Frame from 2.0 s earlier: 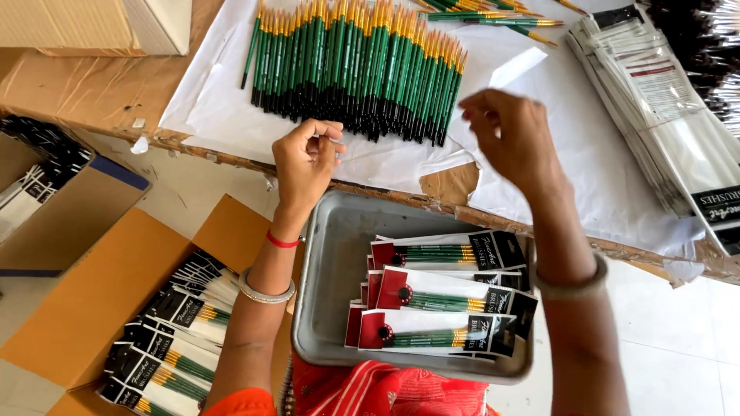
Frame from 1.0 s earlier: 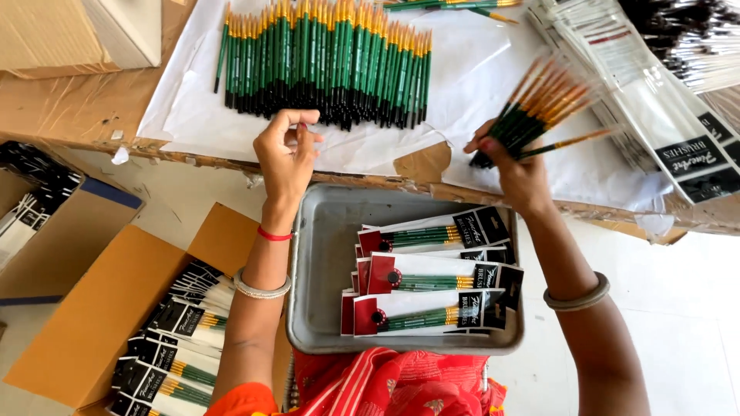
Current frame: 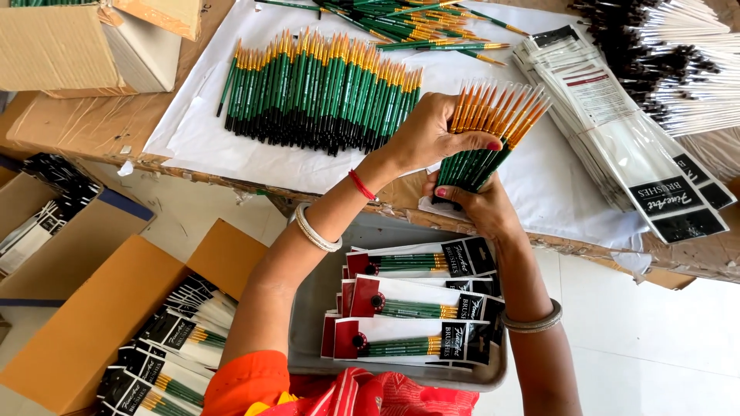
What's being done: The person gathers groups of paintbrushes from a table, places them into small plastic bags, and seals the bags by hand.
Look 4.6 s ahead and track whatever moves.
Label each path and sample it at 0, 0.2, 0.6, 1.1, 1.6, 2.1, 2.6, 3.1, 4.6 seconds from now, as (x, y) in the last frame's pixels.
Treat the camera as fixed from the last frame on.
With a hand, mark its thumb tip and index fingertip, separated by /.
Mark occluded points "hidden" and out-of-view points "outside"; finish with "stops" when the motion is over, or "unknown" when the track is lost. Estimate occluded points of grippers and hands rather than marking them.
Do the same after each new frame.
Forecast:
bunch of green paintbrushes: (490, 143) (492, 141) (488, 144) (495, 143) (493, 145) (507, 144) (495, 153) (501, 158) (488, 134)
bunch of green paintbrushes: hidden hidden hidden (459, 133) (456, 134) (400, 108) (349, 146) (148, 113) (142, 113)
left hand: (496, 145)/(495, 125) (460, 87)/(488, 91) (490, 132)/(486, 119) (486, 129)/(468, 130) (480, 126)/(477, 126) (420, 112)/(434, 122) (359, 156)/(343, 144) (189, 118)/(147, 118) (506, 138)/(506, 125)
right hand: (438, 190)/(438, 173) (437, 189)/(434, 176) (436, 186)/(438, 169) (436, 186)/(436, 166) (434, 186)/(433, 171) (438, 184)/(432, 161) (442, 188)/(434, 167) (466, 175)/(457, 162) (436, 173)/(431, 162)

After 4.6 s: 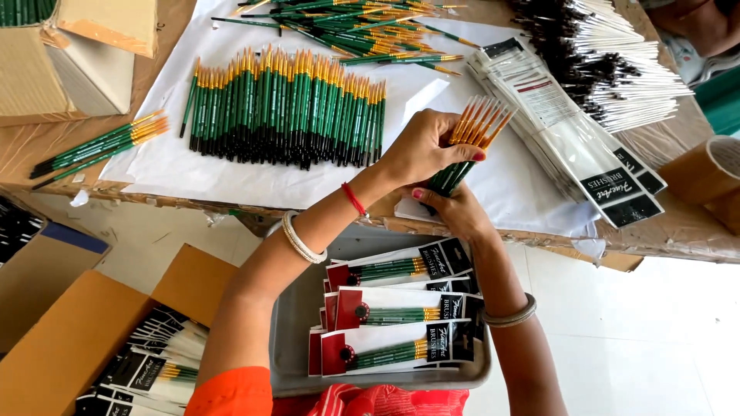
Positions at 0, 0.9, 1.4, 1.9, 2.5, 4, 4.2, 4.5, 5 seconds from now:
bunch of green paintbrushes: (462, 154) (452, 147) (422, 133) (421, 190) (173, 178) (135, 171) stops
bunch of green paintbrushes: hidden hidden hidden hidden (323, 137) (323, 137) (366, 156) (438, 187) (463, 165)
left hand: (482, 158)/(480, 145) (468, 142)/(472, 137) (440, 119)/(451, 133) (410, 195)/(397, 181) (203, 194)/(165, 172) outside outside/(7, 139) (43, 167)/(46, 140) (469, 166)/(473, 145)
right hand: (415, 192)/(409, 181) (416, 189)/(409, 181) (431, 170)/(414, 165) (481, 151)/(457, 152) (478, 167)/(464, 174) unknown

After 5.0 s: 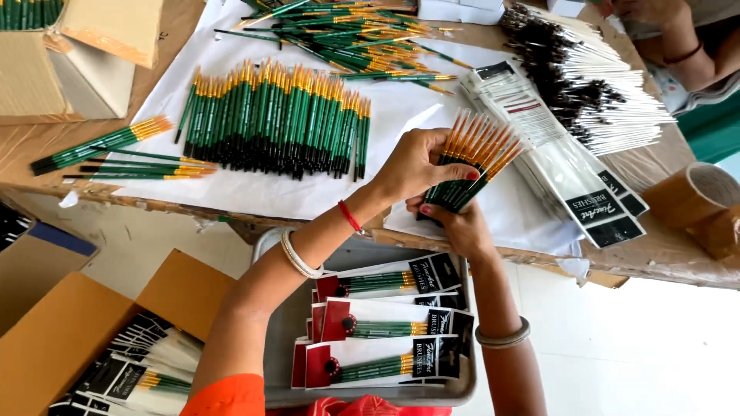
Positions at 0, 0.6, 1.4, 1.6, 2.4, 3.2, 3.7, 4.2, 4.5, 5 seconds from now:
bunch of green paintbrushes: (467, 165) (472, 156) (475, 159) (478, 162) (472, 163) (457, 158) (457, 157) (454, 158) (449, 153) (416, 137)
pair of green paintbrushes: hidden hidden (455, 158) (454, 88) hidden hidden hidden hidden hidden hidden
left hand: (472, 170)/(476, 151) (470, 166)/(463, 156) (454, 166)/(452, 162) (451, 99)/(458, 92) (467, 79)/(464, 88) (469, 154)/(478, 149) (467, 153)/(481, 147) (447, 109)/(475, 136) (471, 138)/(476, 141) (434, 136)/(441, 134)
right hand: (424, 208)/(421, 196) (423, 207)/(421, 195) (426, 204)/(425, 188) (426, 204)/(422, 190) (422, 206)/(416, 196) (421, 200)/(418, 184) (420, 199)/(419, 185) (420, 199)/(416, 182) (420, 198)/(417, 183) (425, 193)/(422, 170)

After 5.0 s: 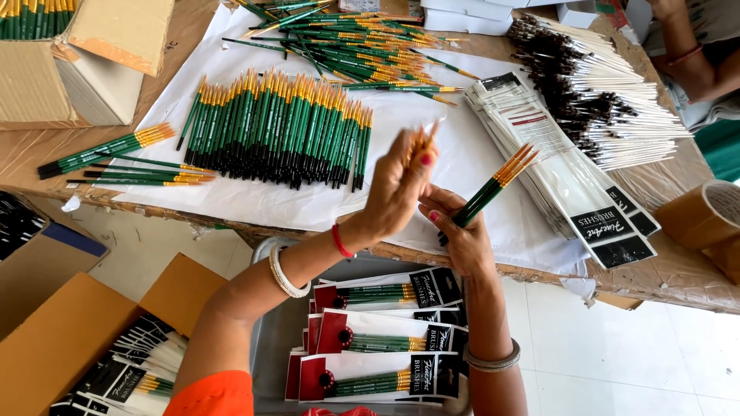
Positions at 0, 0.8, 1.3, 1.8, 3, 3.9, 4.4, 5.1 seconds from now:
bunch of green paintbrushes: (414, 162) (264, 202) (270, 211) (278, 215) (246, 199) stops
bunch of green paintbrushes: hidden hidden (379, 158) (389, 161) (470, 189) (457, 186) stops
left hand: (434, 158)/(443, 154) (300, 219)/(272, 193) (302, 229)/(287, 200) (307, 235)/(295, 204) (455, 166)/(468, 153) (466, 180)/(476, 175) (461, 162)/(464, 164) (450, 139)/(451, 158)
right hand: (429, 212)/(426, 188) (472, 194)/(460, 209) (437, 172)/(439, 177) (384, 157)/(409, 164) (430, 214)/(423, 205) (418, 219)/(411, 206) (419, 219)/(412, 205) (419, 215)/(414, 200)

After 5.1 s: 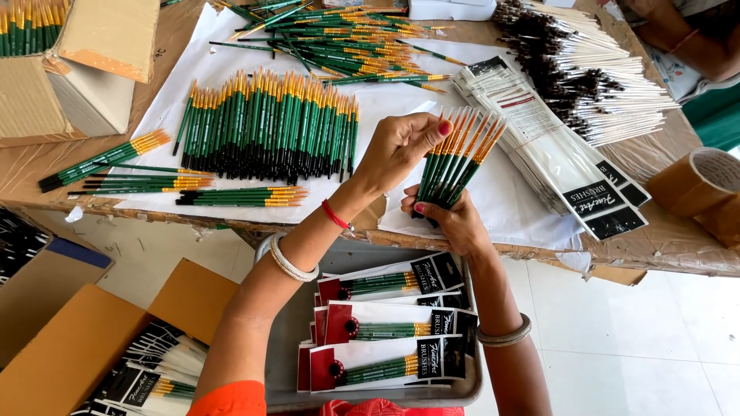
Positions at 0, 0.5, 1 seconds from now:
single green paintbrush: hidden (441, 160) (448, 114)
left hand: (442, 125)/(444, 145) (448, 140)/(450, 136) (455, 101)/(456, 93)

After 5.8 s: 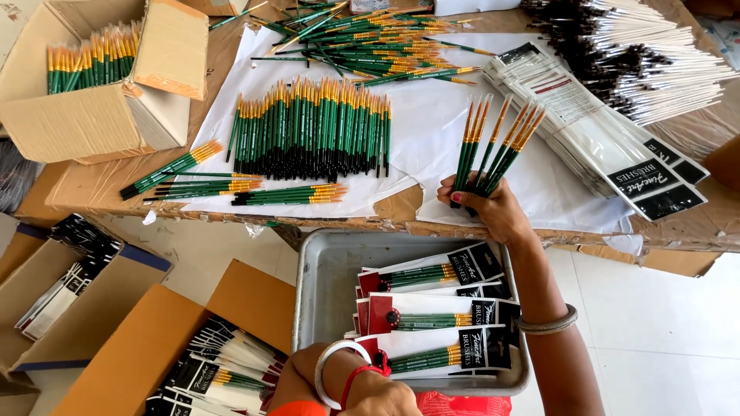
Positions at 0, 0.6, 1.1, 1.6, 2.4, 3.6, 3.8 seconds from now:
bunch of green paintbrushes: (490, 155) (488, 157) (489, 155) (481, 158) (489, 162) (504, 149) (500, 140)
bunch of green paintbrushes: hidden hidden hidden hidden (460, 153) (427, 156) (396, 184)
right hand: (454, 196)/(447, 182) (454, 197)/(446, 183) (452, 197)/(445, 183) (452, 198)/(444, 188) (446, 200)/(440, 188) (462, 179)/(447, 178) (483, 168)/(472, 163)

